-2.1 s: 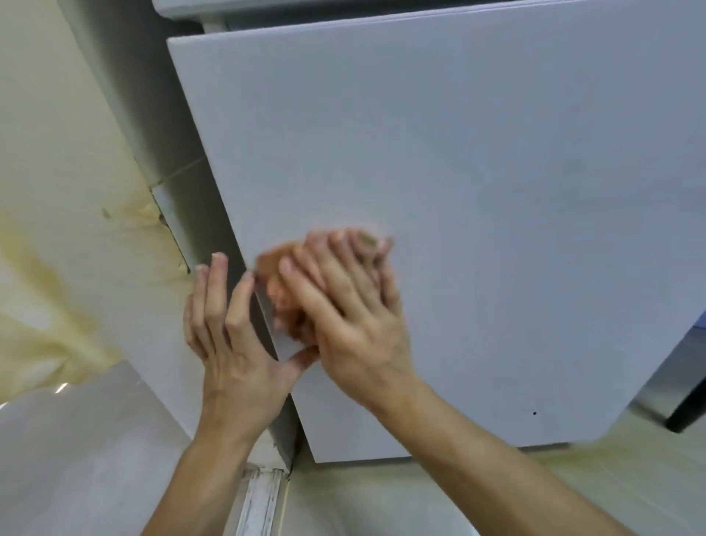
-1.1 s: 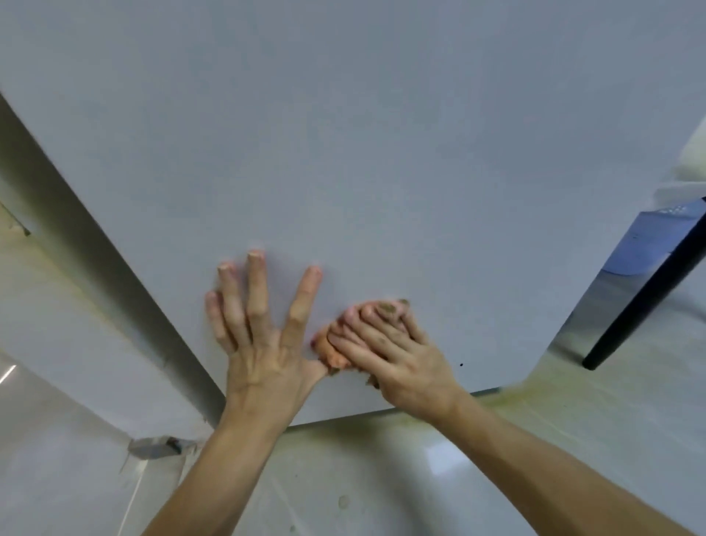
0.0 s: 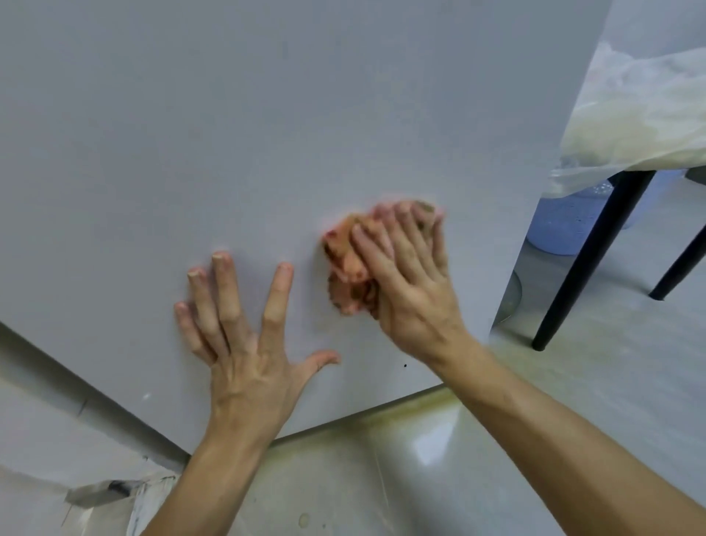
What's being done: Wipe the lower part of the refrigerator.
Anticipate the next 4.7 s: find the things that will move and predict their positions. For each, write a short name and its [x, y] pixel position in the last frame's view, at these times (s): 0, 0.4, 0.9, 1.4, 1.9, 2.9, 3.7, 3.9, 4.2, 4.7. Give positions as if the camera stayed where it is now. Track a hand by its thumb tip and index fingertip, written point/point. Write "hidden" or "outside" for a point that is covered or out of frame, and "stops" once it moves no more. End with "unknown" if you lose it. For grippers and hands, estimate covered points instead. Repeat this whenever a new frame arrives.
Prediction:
pink floral cleaning cloth: [370, 252] [396, 298] [486, 198] [454, 325] [425, 332] [386, 385] [377, 387] [380, 377] [308, 334] [278, 374]
left hand: [340, 350]/[274, 258] [354, 322]/[298, 247] [346, 320]/[297, 249] [346, 318]/[300, 253] [338, 319]/[294, 257] [335, 322]/[300, 258] [313, 349]/[275, 294] [312, 351]/[276, 296] [271, 350]/[207, 307] [226, 392]/[154, 335]
right hand: [386, 252]/[379, 205] [392, 315]/[389, 274] [480, 222]/[527, 159] [442, 340]/[500, 311] [420, 347]/[443, 304] [388, 398]/[363, 367] [393, 397]/[369, 370] [393, 380]/[360, 357] [314, 334]/[303, 318] unknown

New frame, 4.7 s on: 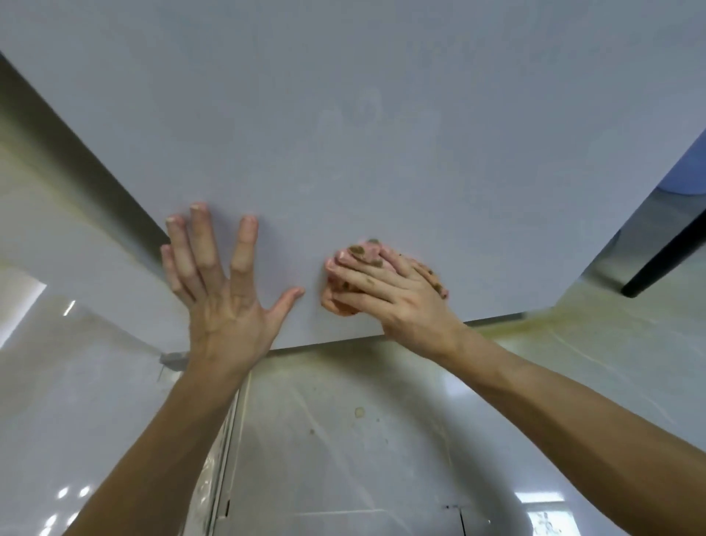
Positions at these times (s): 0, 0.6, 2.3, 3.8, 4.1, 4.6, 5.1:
pink floral cleaning cloth: [357, 272] [321, 309] [252, 300] [361, 288] [373, 197] [403, 279] [559, 32]
left hand: [302, 284]/[241, 211] [262, 299]/[186, 214] [173, 246]/[57, 191] [217, 203]/[146, 135] [251, 207]/[193, 127] [309, 224]/[270, 139] [402, 203]/[365, 124]

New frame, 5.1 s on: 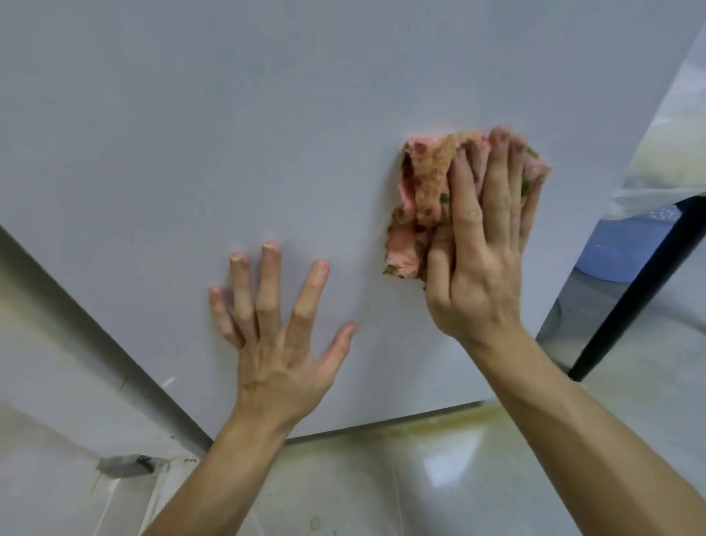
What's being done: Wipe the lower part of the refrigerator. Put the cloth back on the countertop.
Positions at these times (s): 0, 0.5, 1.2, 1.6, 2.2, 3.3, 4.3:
pink floral cleaning cloth: [447, 199] [432, 342] [488, 365] [395, 401] [305, 513] hidden hidden
left hand: [344, 312]/[305, 256] [346, 321]/[338, 258] [371, 320]/[359, 260] [346, 365]/[361, 338] [298, 455]/[270, 494] unknown
right hand: [452, 227]/[471, 152] [451, 357]/[431, 322] [469, 383]/[530, 345] [417, 385]/[419, 366] [302, 387]/[317, 429] unknown

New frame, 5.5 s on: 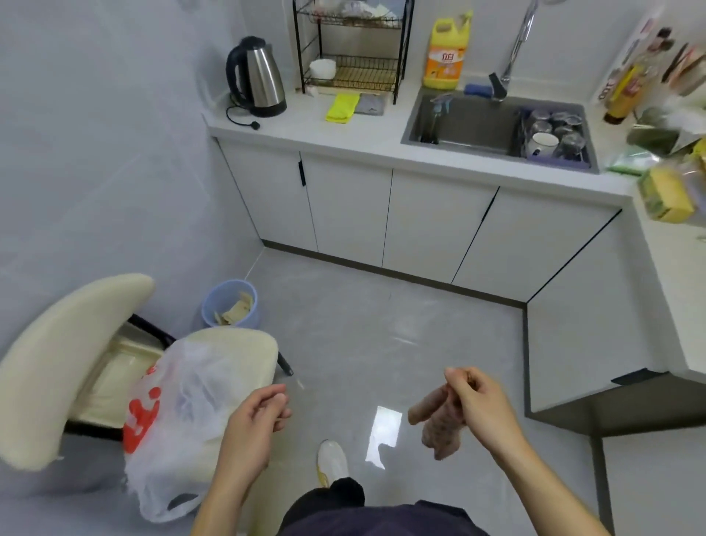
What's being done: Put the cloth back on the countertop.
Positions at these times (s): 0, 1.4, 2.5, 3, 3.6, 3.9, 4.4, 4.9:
pink floral cleaning cloth: [439, 418] [375, 133] [358, 75] [361, 48] [360, 93] [361, 103] [366, 123] [364, 132]
left hand: [280, 403]/[288, 394] [307, 143]/[312, 144] [352, 84]/[359, 75] [342, 52]/[342, 56] [329, 98]/[329, 99] [332, 100]/[334, 100] [335, 117]/[332, 120] [328, 135]/[326, 128]
right hand: [453, 375]/[450, 409] [387, 115]/[382, 131] [366, 58]/[370, 54] [386, 28]/[389, 27] [387, 98]/[386, 102] [392, 110]/[391, 112] [391, 132]/[397, 139] [394, 143]/[397, 145]

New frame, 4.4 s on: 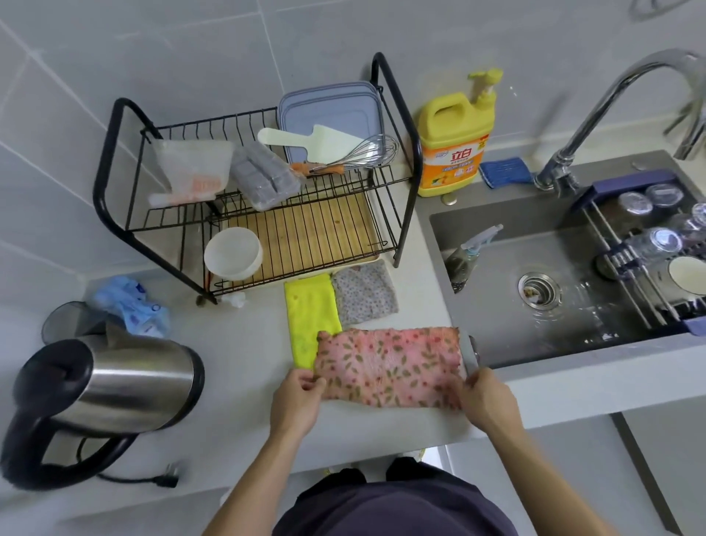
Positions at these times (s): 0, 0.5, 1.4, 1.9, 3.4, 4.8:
pink floral cleaning cloth: [388, 367] [398, 394] [404, 400] [410, 399] [408, 405] [385, 375]
left hand: [323, 380]/[316, 381] [338, 446]/[328, 440] [331, 395]/[334, 398] [342, 368]/[346, 358] [344, 384]/[342, 384] [314, 368]/[318, 367]
right hand: [451, 376]/[468, 387] [470, 404]/[470, 393] [456, 354]/[449, 337] [473, 365]/[461, 354] [465, 377]/[463, 380] [439, 343]/[441, 335]

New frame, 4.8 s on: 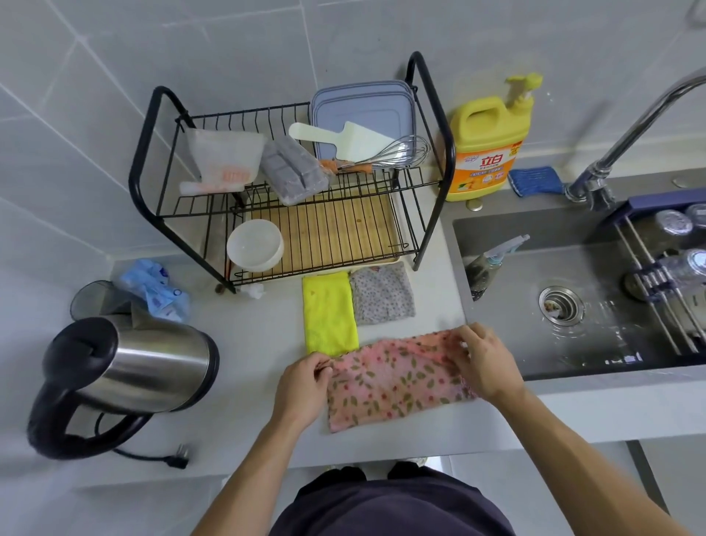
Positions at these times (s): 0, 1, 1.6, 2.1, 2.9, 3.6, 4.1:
pink floral cleaning cloth: [397, 379] [400, 379] [383, 346] [385, 375] [408, 368] [410, 363] [426, 374]
left hand: [327, 366]/[331, 364] [326, 367]/[332, 367] [307, 348]/[313, 356] [312, 358]/[312, 355] [374, 354]/[367, 327] [378, 370]/[384, 359] [397, 359]/[421, 337]
right hand: [454, 351]/[457, 343] [451, 339]/[452, 339] [465, 327]/[462, 327] [452, 334]/[454, 325] [450, 368]/[452, 365] [408, 397]/[427, 391] [425, 412]/[437, 409]

